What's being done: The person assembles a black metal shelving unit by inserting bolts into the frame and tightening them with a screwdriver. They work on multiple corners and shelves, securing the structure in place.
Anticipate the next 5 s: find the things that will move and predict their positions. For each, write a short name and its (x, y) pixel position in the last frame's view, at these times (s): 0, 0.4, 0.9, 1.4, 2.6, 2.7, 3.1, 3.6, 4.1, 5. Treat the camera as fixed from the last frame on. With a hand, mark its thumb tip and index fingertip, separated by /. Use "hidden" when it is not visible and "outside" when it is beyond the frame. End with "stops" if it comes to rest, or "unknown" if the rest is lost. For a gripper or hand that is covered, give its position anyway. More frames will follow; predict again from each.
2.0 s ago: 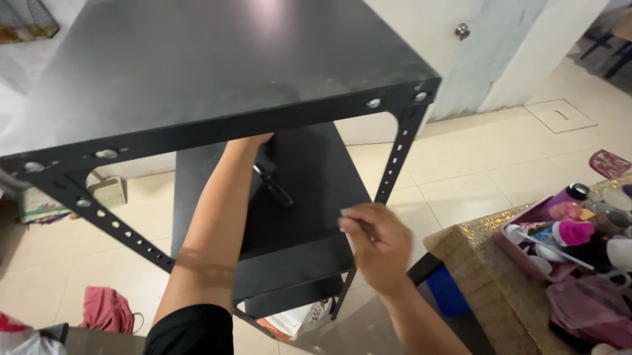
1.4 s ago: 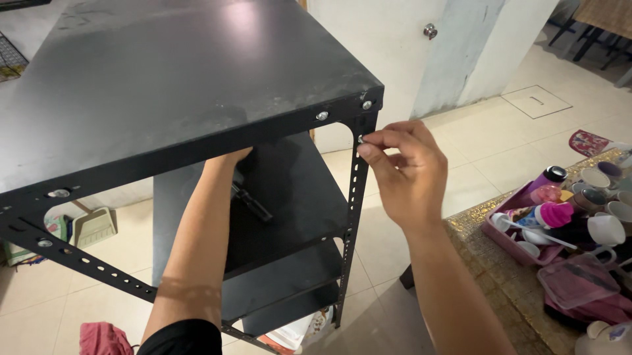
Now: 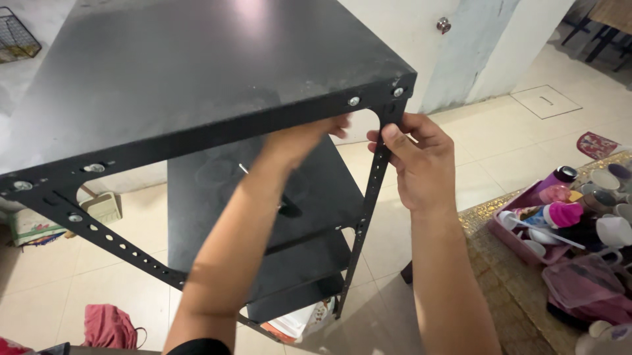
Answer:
black-handled screwdriver: (283, 204) (283, 204) (283, 204) (283, 204) (283, 204) (283, 204) (283, 204) (287, 213) (397, 197) (379, 186)
left hand: (336, 113)/(339, 106) (374, 126)/(374, 116) (374, 125)/(373, 124) (372, 128)/(375, 124) (374, 132)/(378, 126) (372, 158)/(379, 137) (249, 229)/(241, 222) (280, 225)/(277, 210) (355, 124)/(383, 130) (373, 134)/(375, 123)
right hand: (390, 128)/(390, 119) (389, 134)/(388, 127) (390, 137)/(391, 126) (390, 136)/(391, 126) (392, 134)/(394, 125) (391, 134)/(394, 126) (349, 187)/(373, 184) (324, 231)/(319, 207) (431, 226)/(435, 202) (421, 220)/(421, 195)

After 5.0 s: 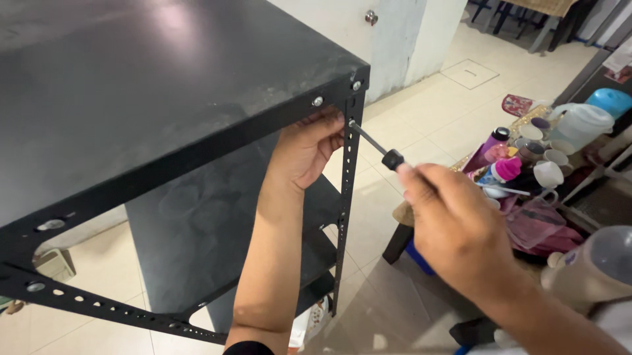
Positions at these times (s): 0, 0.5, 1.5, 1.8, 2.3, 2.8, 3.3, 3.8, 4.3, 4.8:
black-handled screwdriver: (393, 160) (393, 157) (410, 121) (406, 119) (412, 113) (406, 111) (408, 120) (396, 107) (395, 117) (368, 136)
left hand: (338, 120)/(338, 109) (335, 120)/(335, 109) (325, 88)/(326, 86) (328, 87)/(328, 88) (336, 91)/(337, 91) (338, 91)/(337, 94) (336, 95)/(335, 90) (335, 109)/(333, 97) (338, 109)/(337, 98) (310, 97)/(317, 94)
right hand: (406, 192)/(402, 168) (395, 176)/(406, 160) (411, 147)/(418, 132) (410, 153)/(409, 135) (419, 143)/(428, 118) (429, 152)/(428, 127) (416, 141)/(416, 118) (407, 143)/(418, 116) (415, 136)/(424, 122) (399, 171)/(385, 125)

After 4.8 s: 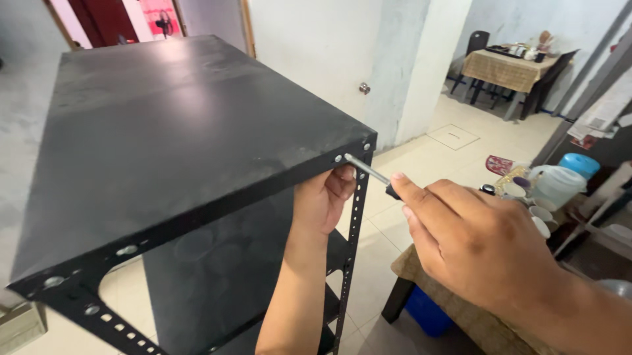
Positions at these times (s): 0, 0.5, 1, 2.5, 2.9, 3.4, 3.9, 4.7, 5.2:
black-handled screwdriver: (393, 188) (384, 188) (387, 190) (389, 190) (379, 185) (449, 245) (424, 283) (406, 248) (363, 266)
left hand: (330, 157)/(335, 155) (319, 152)/(329, 153) (322, 155)/(330, 153) (323, 160)/(330, 155) (327, 158)/(332, 158) (327, 194)/(334, 181) (340, 182)/(339, 181) (336, 187)/(340, 192) (322, 217)/(306, 200)
right hand: (412, 216)/(399, 180) (402, 211)/(386, 181) (405, 218)/(384, 192) (393, 192)/(395, 188) (372, 202)/(370, 184) (449, 261)/(442, 236) (431, 292)/(417, 282) (414, 252)/(401, 249) (369, 272)/(354, 265)

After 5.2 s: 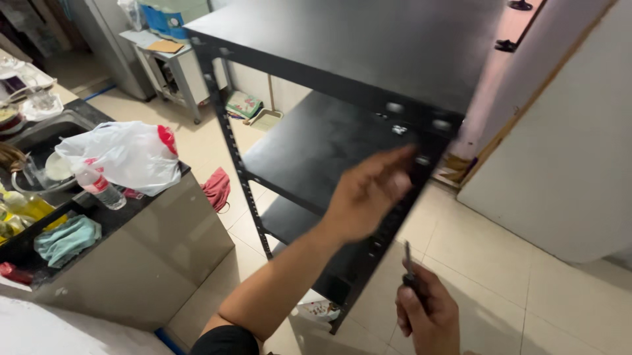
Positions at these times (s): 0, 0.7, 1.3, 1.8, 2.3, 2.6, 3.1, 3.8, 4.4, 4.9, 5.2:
black-handled screwdriver: (411, 280) (339, 175) (222, 98) (197, 70) (252, 107) (269, 119) (288, 132) (261, 146) (271, 109) (271, 119) (255, 130)
small silver nut: hidden hidden hidden hidden hidden hidden hidden hidden hidden (284, 116) (269, 127)
left hand: (400, 178)/(408, 155) (262, 107)/(267, 98) (250, 91)/(258, 95) (244, 88)/(251, 92) (243, 95)/(253, 104) (312, 63)/(318, 62) (338, 78)/(342, 78) (408, 132)/(414, 135) (282, 92)/(281, 98) (409, 134)/(419, 134) (421, 155)/(426, 156)
right hand: (408, 290)/(407, 270) (325, 175)/(336, 164) (240, 78)/(251, 68) (216, 58)/(240, 52) unknown

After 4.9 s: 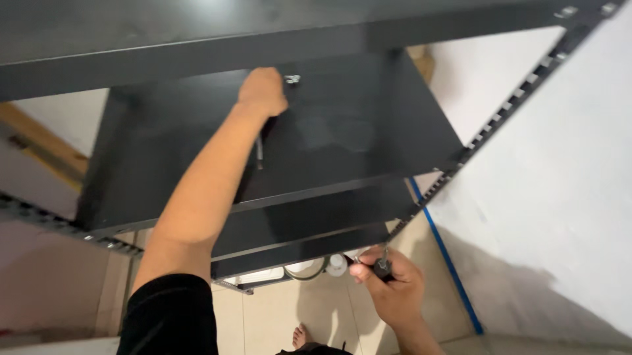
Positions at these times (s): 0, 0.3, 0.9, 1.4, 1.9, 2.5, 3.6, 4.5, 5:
black-handled screwdriver: (383, 266) (410, 285) (403, 313) (283, 341) (199, 332) (182, 279) (185, 270) (163, 274) (197, 271)
small silver bolt: hidden hidden hidden (222, 326) (126, 332) hidden hidden hidden hidden
small silver nut: (357, 259) (380, 280) (376, 309) (257, 341) (174, 331) (157, 270) (164, 257) hidden hidden
left hand: (280, 99)/(275, 90) (280, 101)/(278, 98) (289, 185)/(287, 183) (212, 329)/(219, 321) (119, 331)/(122, 325) (131, 235)/(145, 228) (177, 236)/(181, 235) (158, 267)/(165, 273) (116, 257)/(97, 238)
right hand: (357, 266)/(365, 261) (385, 284)/(388, 281) (376, 314)/(380, 313) (259, 350)/(264, 342) (178, 335)/(183, 330) (161, 276)/(161, 272) (166, 262)/(166, 260) (159, 286)/(168, 259) (193, 276)/(197, 254)

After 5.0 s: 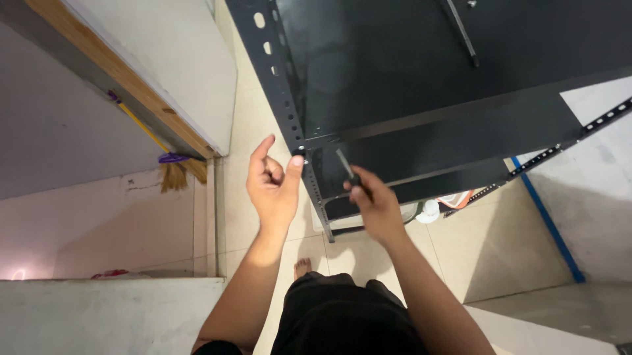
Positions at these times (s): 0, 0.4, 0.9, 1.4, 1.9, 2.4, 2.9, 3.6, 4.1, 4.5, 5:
black-handled screwdriver: (354, 179) hidden hidden hidden hidden hidden hidden (330, 224) (313, 224) (311, 223) (302, 220)
left hand: (297, 158)/(275, 139) (299, 146)/(280, 123) (291, 136)/(269, 112) (286, 133)/(266, 110) (277, 139)/(262, 116) (281, 135)/(260, 110) (279, 127)/(261, 101) (292, 160)/(284, 170) (303, 167)/(302, 163) (315, 166)/(310, 166) (308, 169)/(314, 174)
right hand: (352, 184)/(351, 162) (357, 142)/(352, 134) (341, 107)/(336, 94) (328, 96)/(322, 86) (333, 95)/(328, 89) (336, 102)/(330, 100) (390, 176)/(382, 187) (334, 237)/(331, 214) (314, 235)/(316, 214) (314, 234)/(313, 213) (300, 226)/(304, 207)

